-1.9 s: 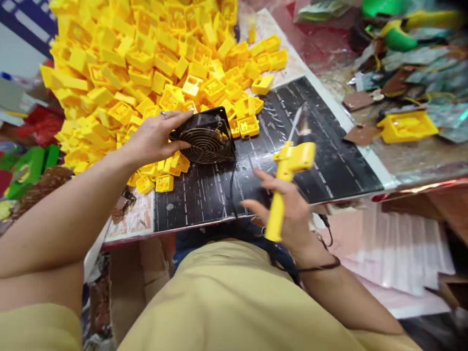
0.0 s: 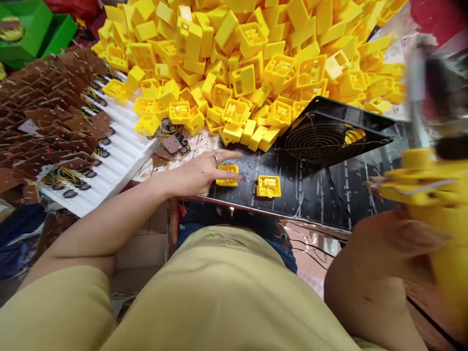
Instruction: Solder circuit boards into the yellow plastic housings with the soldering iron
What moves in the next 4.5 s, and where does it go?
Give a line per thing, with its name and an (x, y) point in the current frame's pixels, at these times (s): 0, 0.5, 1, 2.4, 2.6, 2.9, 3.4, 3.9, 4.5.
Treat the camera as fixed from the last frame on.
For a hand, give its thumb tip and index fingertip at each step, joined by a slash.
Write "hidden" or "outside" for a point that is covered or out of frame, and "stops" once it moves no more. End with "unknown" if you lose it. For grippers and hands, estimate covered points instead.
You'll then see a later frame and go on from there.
yellow soldering iron: hidden (282, 179) (285, 167) hidden (282, 172) (254, 167) (252, 162) (251, 162) (277, 173)
yellow plastic housing: (227, 175) (241, 174) (248, 177) hidden (268, 185) hidden hidden hidden (268, 186)
yellow plastic housing: (268, 186) (265, 185) (269, 176) hidden hidden hidden hidden hidden hidden
yellow plastic housing: hidden hidden (232, 110) (252, 181) (252, 181) (247, 182) (246, 179) (248, 180) (251, 180)
small circuit board with wires: hidden hidden hidden (172, 146) (163, 128) (165, 106) (171, 128) stops
left hand: (209, 176)/(239, 178) (241, 184)/(246, 166) (235, 125)/(238, 94) (176, 127)/(168, 122) (163, 102)/(159, 107) (158, 66)/(163, 75) unknown

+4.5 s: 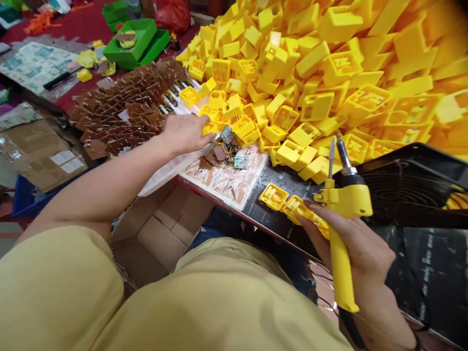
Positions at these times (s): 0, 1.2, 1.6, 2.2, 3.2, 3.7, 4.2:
yellow soldering iron: (338, 214) hidden hidden (325, 190) (370, 234) (403, 266) hidden
small circuit board with wires: (227, 135) (227, 135) (220, 134) (213, 123) hidden hidden hidden
left hand: (215, 133)/(205, 119) (207, 140)/(214, 138) (208, 135)/(209, 135) (220, 87)/(219, 78) (260, 185)/(263, 185) (263, 192)/(261, 194) (265, 193)/(262, 194)

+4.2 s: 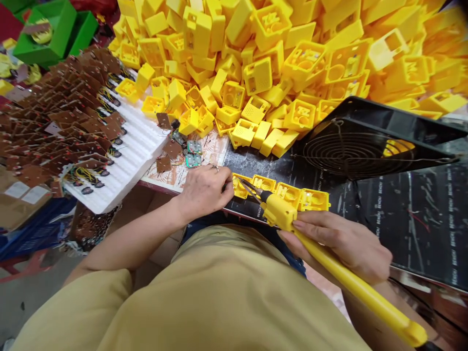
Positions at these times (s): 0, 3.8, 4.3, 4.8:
small circuit board with wires: hidden (215, 198) (215, 199) (210, 167)
small circuit board with wires: (193, 161) hidden (195, 167) (192, 147)
left hand: (227, 181)/(226, 182) (225, 176)/(225, 177) (192, 171)/(199, 168) (201, 131)/(201, 138)

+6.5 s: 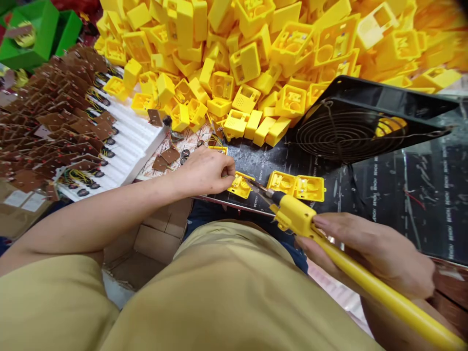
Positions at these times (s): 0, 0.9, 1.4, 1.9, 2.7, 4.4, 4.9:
yellow soldering iron: (314, 232) (325, 225) (334, 212) (346, 198) (288, 172) hidden (330, 234)
left hand: (226, 177)/(228, 180) (227, 176)/(228, 179) (216, 180)/(226, 176) (228, 177)/(227, 180) (235, 181)/(235, 176) stops
right hand: (300, 237)/(304, 218) (318, 231)/(314, 224) unknown

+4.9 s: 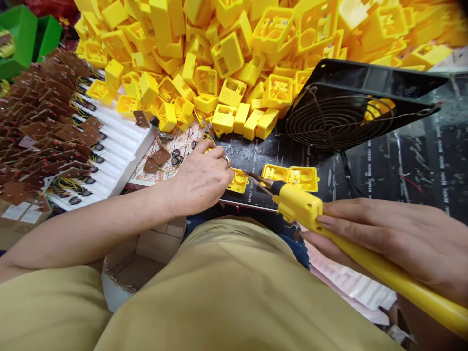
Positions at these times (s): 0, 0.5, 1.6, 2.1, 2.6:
yellow soldering iron: (322, 224) (327, 187) hidden (320, 211) (318, 211)
yellow plastic housing: (275, 175) (275, 175) (248, 172) stops
yellow plastic housing: (237, 180) (226, 184) stops
left hand: (227, 176)/(218, 181) (190, 138)/(190, 141) (239, 159)/(235, 166) (241, 158)/(233, 163) (242, 159)/(232, 163)
right hand: (319, 235)/(323, 224) (301, 208)/(297, 185) unknown

